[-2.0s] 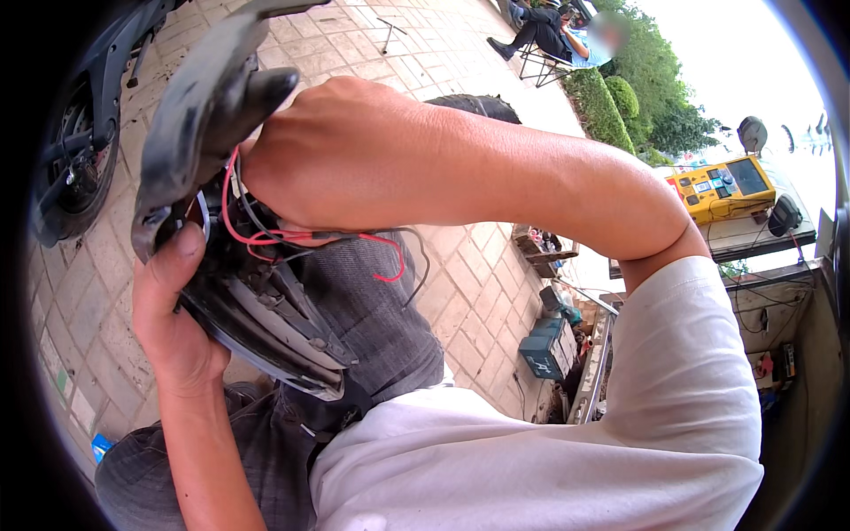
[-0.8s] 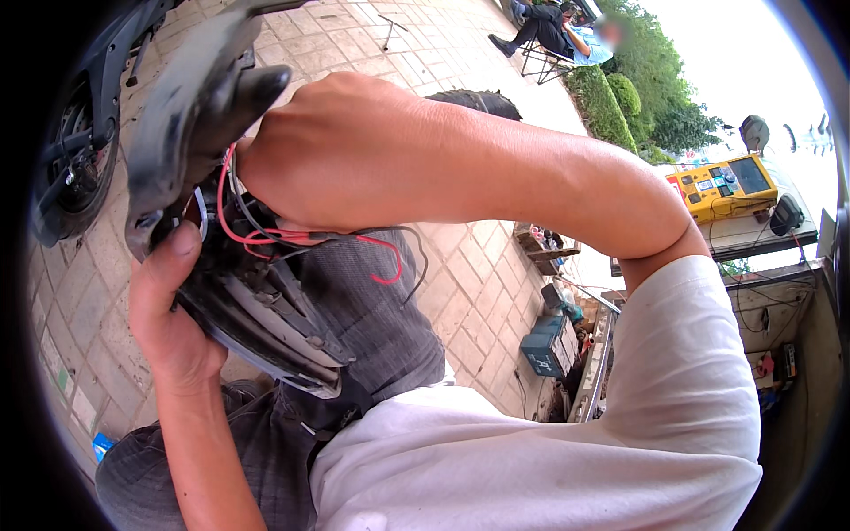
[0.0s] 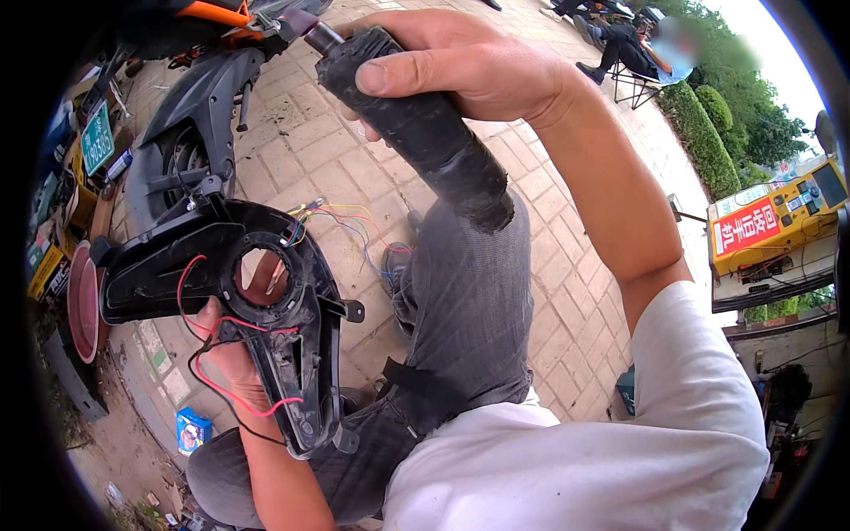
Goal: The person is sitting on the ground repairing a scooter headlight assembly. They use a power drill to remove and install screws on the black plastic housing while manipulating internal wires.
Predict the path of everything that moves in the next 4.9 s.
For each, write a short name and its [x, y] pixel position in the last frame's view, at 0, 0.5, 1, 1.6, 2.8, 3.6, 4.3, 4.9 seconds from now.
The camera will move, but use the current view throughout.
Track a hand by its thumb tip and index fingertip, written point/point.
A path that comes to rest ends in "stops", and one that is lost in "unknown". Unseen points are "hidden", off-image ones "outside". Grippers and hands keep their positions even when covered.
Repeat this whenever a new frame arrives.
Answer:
black plastic headlight housing with wires: [246, 305] [232, 310] [242, 318] [233, 329] [275, 313] [263, 319] stops
black tape-wrapped rotary grinder: [414, 126] [333, 308] [346, 306] [323, 283] [425, 209] [414, 213] stops
left hand: [207, 301]/[240, 250] [207, 320]/[260, 261] [211, 325]/[271, 270] [218, 328]/[235, 307] [257, 300]/[264, 289] [242, 311]/[250, 300] stops
right hand: [353, 91]/[339, 87] [359, 331]/[300, 303] [367, 333]/[311, 314] [331, 308]/[320, 280] [345, 278]/[329, 258] [341, 285]/[335, 266] [341, 289]/[334, 275] [342, 290]/[335, 280]

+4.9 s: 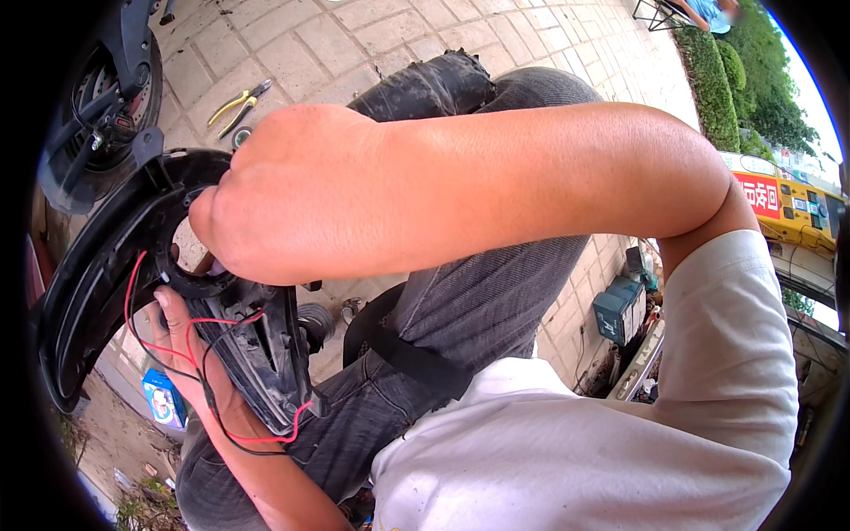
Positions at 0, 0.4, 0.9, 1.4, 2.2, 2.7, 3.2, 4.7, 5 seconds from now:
black tape-wrapped rotary grinder: [405, 96] [401, 93] [403, 96] [410, 90] [404, 84] [406, 80] [409, 76] [403, 70] [404, 69]
right hand: [283, 241]/[272, 222] [278, 241]/[266, 222] [286, 242]/[276, 226] [300, 239]/[271, 228] [294, 232]/[270, 228] unknown

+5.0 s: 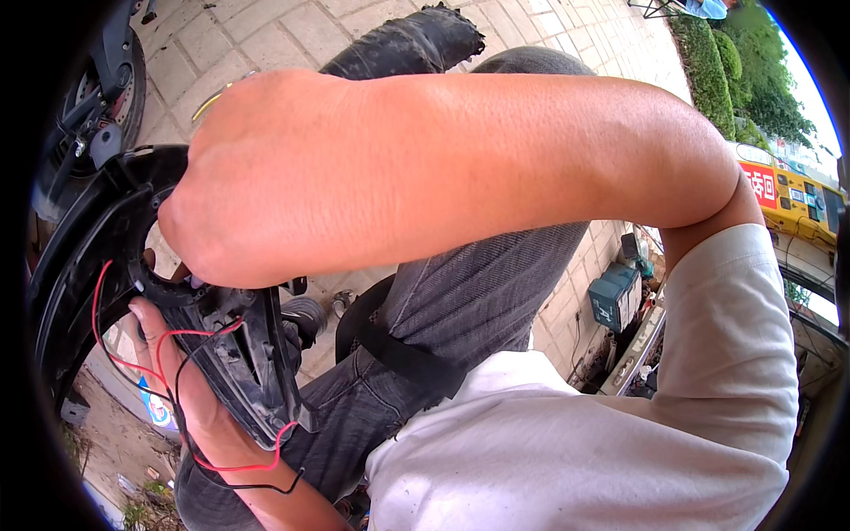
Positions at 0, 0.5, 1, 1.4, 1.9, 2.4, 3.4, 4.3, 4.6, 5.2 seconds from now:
black plastic headlight housing with wires: [157, 288] [148, 288] [148, 294] [156, 301] [159, 305] [160, 307] [162, 303] [166, 304] [161, 302] [149, 300]
black tape-wrapped rotary grinder: [388, 52] [190, 226] [232, 246] [452, 53] [438, 54] [431, 55] [427, 55] [421, 54] [423, 53] [435, 35]
left hand: [135, 297]/[155, 255] [132, 297]/[147, 255] [191, 284]/[167, 259] [194, 296]/[159, 261] [189, 296]/[157, 256] [190, 301]/[165, 254] [190, 291]/[156, 258] [191, 293]/[157, 258] [188, 298]/[163, 258] [185, 299]/[149, 266]
right hand: [268, 237]/[249, 231] [269, 192]/[271, 178] [283, 221]/[289, 190] [284, 226]/[283, 208] [275, 228]/[268, 214] [262, 234]/[253, 220] [258, 231]/[256, 215] [261, 230]/[257, 213] [261, 234]/[255, 213] [260, 222]/[258, 202]

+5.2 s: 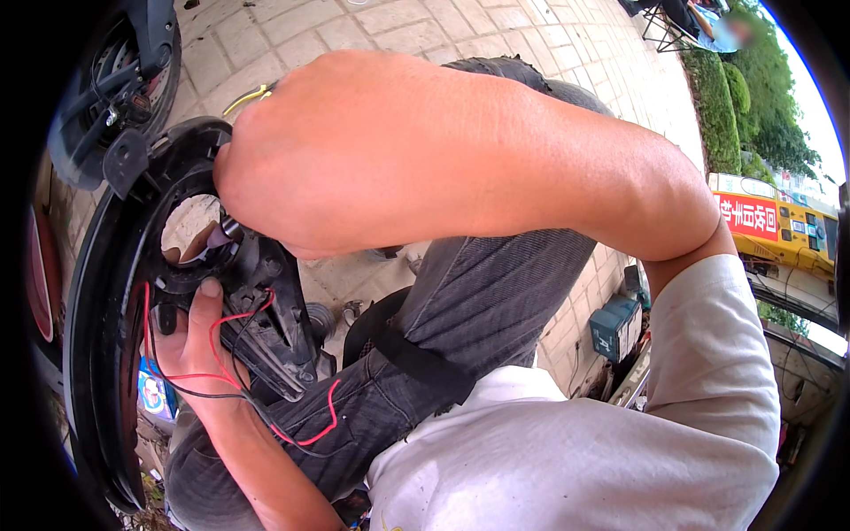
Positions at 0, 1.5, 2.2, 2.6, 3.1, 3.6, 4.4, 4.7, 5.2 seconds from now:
black plastic headlight housing with wires: [173, 276] [157, 267] [158, 269] [142, 282] [108, 301] [107, 312] [107, 309] [103, 304] [99, 306]
black tape-wrapped rotary grinder: [485, 68] [483, 94] [489, 88] [218, 217] [396, 297] [388, 361] [364, 347] stops
left hand: [212, 280]/[177, 243] [189, 279]/[175, 243] [197, 279]/[177, 246] [180, 278]/[164, 243] [163, 277]/[141, 243] [158, 286]/[142, 260] [156, 288]/[169, 269] [157, 289]/[147, 263] [158, 292]/[148, 265]
right hand: [309, 212]/[309, 194] [312, 238]/[307, 216] [299, 240]/[291, 222] [281, 226]/[285, 201] [188, 268]/[265, 318] [254, 343]/[314, 333] [191, 321]/[239, 338] [193, 323]/[238, 333] [187, 319]/[226, 332]

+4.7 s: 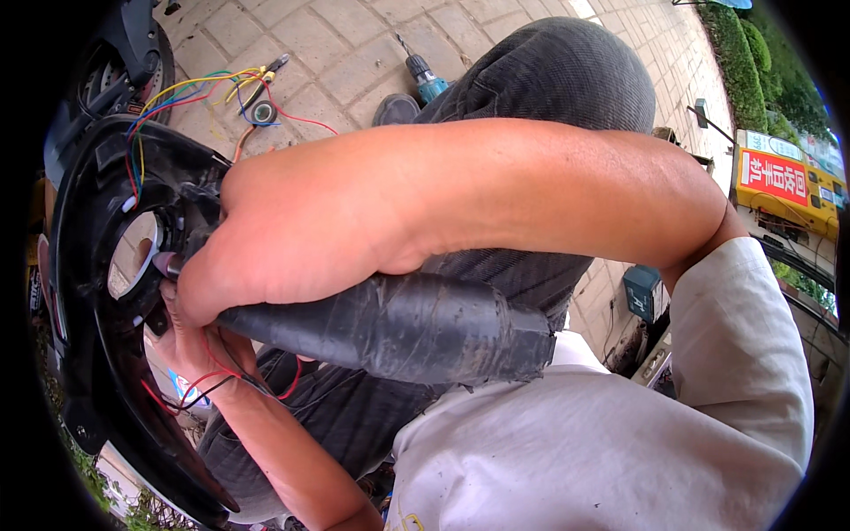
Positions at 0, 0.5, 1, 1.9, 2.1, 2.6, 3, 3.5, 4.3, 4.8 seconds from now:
left hand: [171, 283]/[160, 260] [173, 286]/[161, 262] [175, 288]/[159, 261] [151, 293]/[163, 250] [149, 298]/[166, 245] [153, 299]/[167, 236] [150, 299]/[162, 237] [152, 300]/[163, 236] [147, 299]/[167, 241] [145, 300]/[172, 247]
right hand: [185, 316]/[243, 318] [178, 314]/[229, 319] [182, 316]/[225, 318] [206, 319]/[269, 306] [220, 320]/[260, 291] [220, 308]/[261, 289] [228, 308]/[274, 289] [225, 304]/[266, 287] [215, 313]/[260, 289] [205, 311]/[236, 294]

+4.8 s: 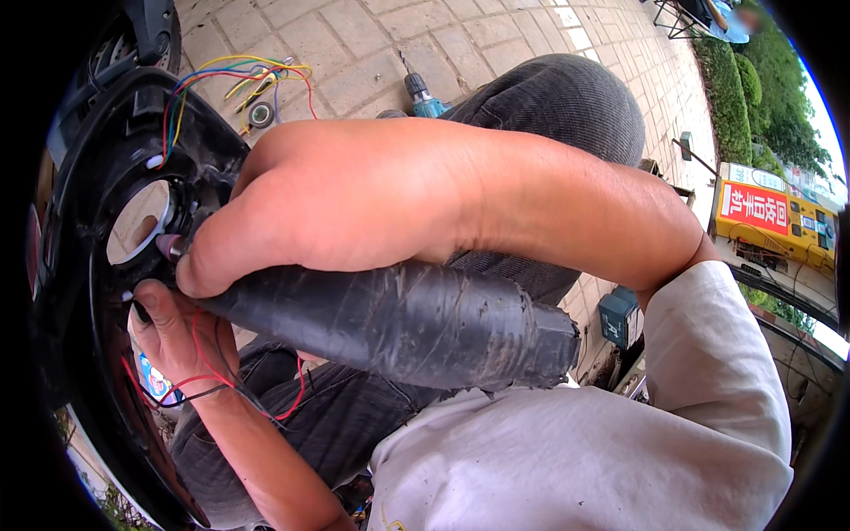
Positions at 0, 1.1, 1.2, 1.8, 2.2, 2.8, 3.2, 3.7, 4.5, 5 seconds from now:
left hand: [132, 287]/[163, 237] [134, 294]/[149, 248] stops
right hand: [207, 300]/[234, 289] [209, 280]/[234, 278] [211, 285]/[235, 280] [204, 278]/[237, 281] [211, 281]/[236, 278] stops

